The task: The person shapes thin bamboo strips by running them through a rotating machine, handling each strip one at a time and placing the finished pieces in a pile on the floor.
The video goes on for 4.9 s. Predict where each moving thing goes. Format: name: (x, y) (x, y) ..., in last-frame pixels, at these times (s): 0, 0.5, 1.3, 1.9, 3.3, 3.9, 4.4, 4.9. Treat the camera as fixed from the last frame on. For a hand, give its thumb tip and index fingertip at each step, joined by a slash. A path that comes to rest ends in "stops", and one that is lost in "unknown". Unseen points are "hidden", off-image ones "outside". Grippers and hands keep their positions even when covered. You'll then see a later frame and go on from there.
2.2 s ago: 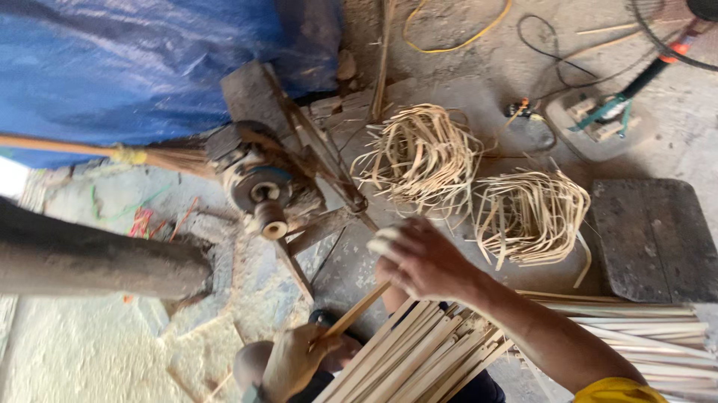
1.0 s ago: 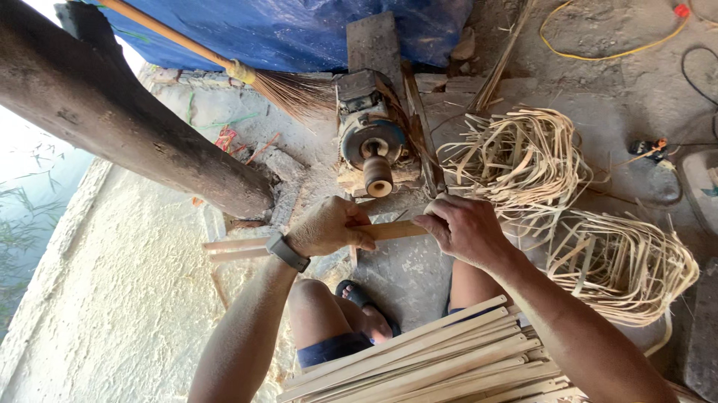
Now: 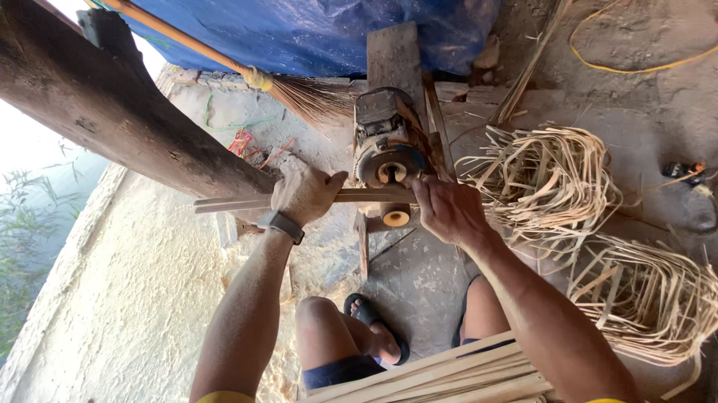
thin bamboo strips: (320, 198) (328, 196) (366, 204) (387, 197) (368, 233) (355, 198) (351, 193) (361, 193)
left hand: (345, 174)/(327, 196) (339, 173)/(327, 194) (357, 189)/(353, 205) (370, 204)/(382, 222) (356, 212)/(335, 203) (356, 175)/(339, 199) (344, 172)/(334, 190) (350, 170)/(343, 190)
right hand: (420, 184)/(425, 196) (418, 181)/(419, 202) (421, 192)/(395, 206) (426, 193)/(400, 213) (431, 254)/(428, 250) (435, 186)/(448, 199) (425, 184)/(430, 197) (419, 206)/(419, 205)

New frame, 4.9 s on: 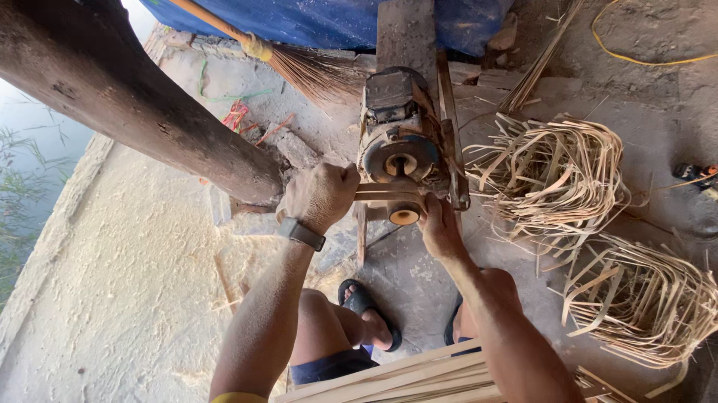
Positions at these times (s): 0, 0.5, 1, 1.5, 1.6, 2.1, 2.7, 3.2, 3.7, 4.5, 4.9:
thin bamboo strips: (365, 191) (381, 196) (394, 192) (395, 218) (398, 221) (593, 243) (665, 314) hidden hidden hidden hidden
thin bamboo strips: hidden hidden hidden hidden hidden hidden (418, 335) (410, 321) (378, 303) (335, 207) (334, 200)
single flat bamboo strip: hidden hidden hidden hidden hidden hidden (422, 359) (407, 372) stops
left hand: (355, 168)/(346, 188) (364, 175)/(360, 198) (379, 194)/(382, 211) (389, 241)/(398, 253) (389, 241)/(400, 255) (428, 324)/(422, 306) (399, 344)/(395, 340) (420, 333)/(412, 316) (412, 323)/(400, 297) (371, 183)/(347, 201) (360, 174)/(343, 194)
right hand: (425, 208)/(424, 205) (424, 197)/(404, 216) (430, 197)/(413, 202) (442, 215)/(428, 252) (446, 229)/(432, 254) (644, 311)/(627, 317) (627, 312)/(633, 301) (499, 330)/(519, 316) (477, 303)/(496, 301) (445, 194)/(450, 201) (439, 191)/(443, 204)

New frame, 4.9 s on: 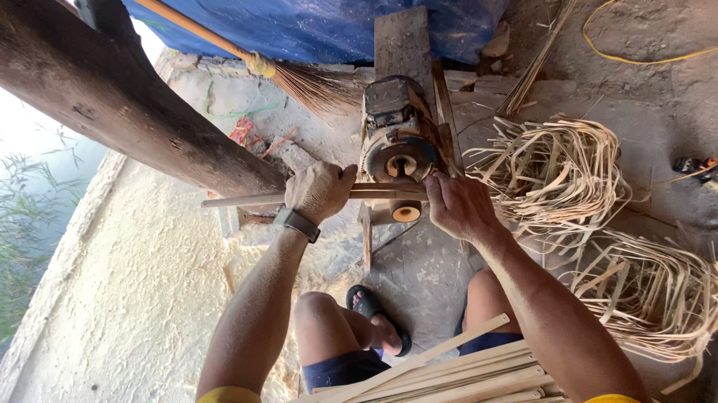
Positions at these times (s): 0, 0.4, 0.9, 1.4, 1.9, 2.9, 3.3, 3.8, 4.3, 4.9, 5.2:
thin bamboo strips: (331, 195) (330, 192) (339, 195) (373, 195) (390, 189) (397, 223) (337, 241) (362, 226) (356, 192) (355, 190) (361, 191)
left hand: (354, 168)/(339, 189) (354, 163)/(341, 182) (362, 163)/(350, 184) (363, 173)/(360, 197) (367, 186)/(373, 210) (371, 230)/(383, 227) (300, 220)/(319, 230) (362, 194)/(343, 223) (354, 169)/(337, 184) stops
right hand: (431, 181)/(436, 195) (429, 188)/(427, 195) (417, 196)/(403, 210) (417, 193)/(400, 201) (418, 193)/(403, 196) (472, 199)/(451, 205) (422, 275)/(421, 266) (443, 230)/(443, 226) (436, 179)/(446, 192) (433, 183)/(432, 197) (431, 189)/(427, 211)

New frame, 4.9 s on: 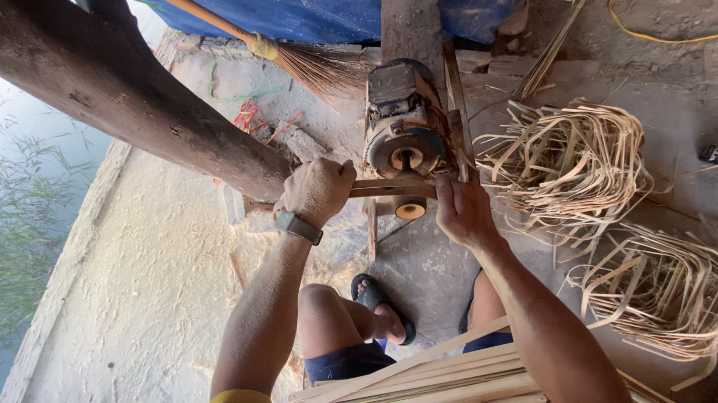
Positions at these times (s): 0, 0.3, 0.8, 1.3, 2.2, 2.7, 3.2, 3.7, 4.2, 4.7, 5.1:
thin bamboo strips: (359, 188) (365, 189) (375, 190) (393, 188) (404, 211) (419, 259) outside (655, 296) hidden hidden hidden
thin bamboo strips: hidden hidden hidden hidden hidden hidden hidden (404, 371) (427, 356) (398, 316) (391, 306)
single flat bamboo strip: (421, 358) (421, 358) (421, 358) (421, 358) (421, 358) (421, 358) (421, 358) (418, 359) outside stops
left hand: (352, 164)/(341, 186) (357, 164)/(343, 185) (364, 165)/(351, 185) (371, 177)/(369, 203) (391, 227)/(400, 232) (385, 284)/(380, 265) (223, 309)/(222, 312) (397, 388)/(398, 370) (422, 363)/(420, 357) (404, 326)/(405, 312) (396, 321)/(395, 302)
right hand: (441, 181)/(440, 195) (439, 187)/(434, 209) (427, 193)/(408, 213) (427, 191)/(409, 206) (445, 216)/(424, 245) (478, 253)/(469, 276) outside (630, 323)/(615, 318) (510, 324)/(510, 311) (488, 308)/(502, 304) (489, 297)/(489, 285)

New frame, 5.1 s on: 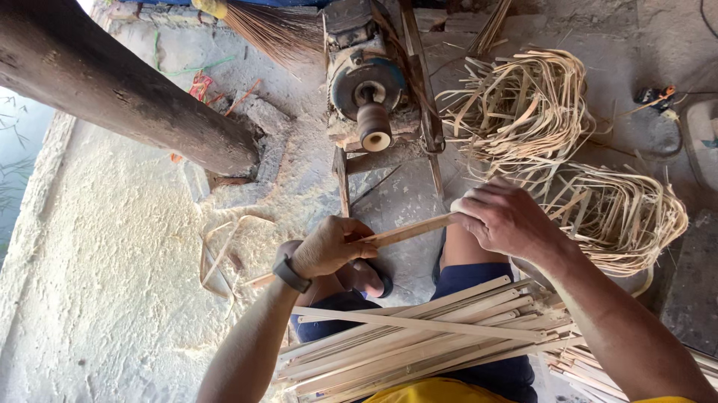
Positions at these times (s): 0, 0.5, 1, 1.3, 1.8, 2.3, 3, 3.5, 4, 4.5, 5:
thin bamboo strips: (368, 242) (357, 235) (336, 204) (303, 141) (300, 138) (296, 143) (304, 150) (355, 141) (368, 140) (377, 158) (352, 153)
left hand: (373, 254)/(371, 239) (362, 251)/(361, 239) (346, 209)/(341, 202) (324, 110)/(307, 135) (315, 110)/(303, 130) (317, 102)/(304, 128) (324, 102)/(312, 130) (332, 127)/(336, 156) (346, 142)/(356, 159) (367, 181)/(378, 193) (344, 189)/(348, 180)
right hand: (457, 222)/(456, 210) (445, 216)/(461, 212) (441, 174)/(451, 177) (410, 107)/(421, 122) (408, 112)/(414, 130) (403, 139)/(399, 136) (381, 159)/(368, 160) (380, 148)/(372, 151) (401, 142)/(386, 158) (415, 158)/(409, 178) (458, 141)/(438, 130)

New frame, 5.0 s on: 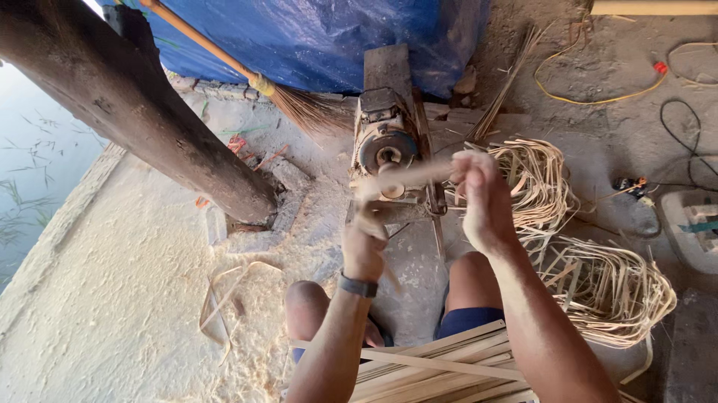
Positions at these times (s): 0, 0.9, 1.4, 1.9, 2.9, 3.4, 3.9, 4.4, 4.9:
thin bamboo strips: (381, 182) (365, 211) (369, 190) (358, 174) (366, 178) (377, 179) (385, 181) (392, 188) (422, 219)
left hand: (370, 215)/(375, 206) (369, 192)/(349, 210) (357, 163)/(345, 191) (359, 156)/(343, 174) (359, 149)/(349, 168) (364, 157)/(361, 177) (365, 168)/(365, 191) (379, 197)/(391, 198) (395, 204)/(406, 227)
right hand: (466, 173)/(450, 169) (418, 225)/(420, 227) (424, 179)/(431, 187) (422, 162)/(435, 182) (412, 185)/(406, 204) (408, 185)/(397, 200) (389, 196)/(392, 193) (425, 189)/(414, 209) (455, 230)/(452, 237)

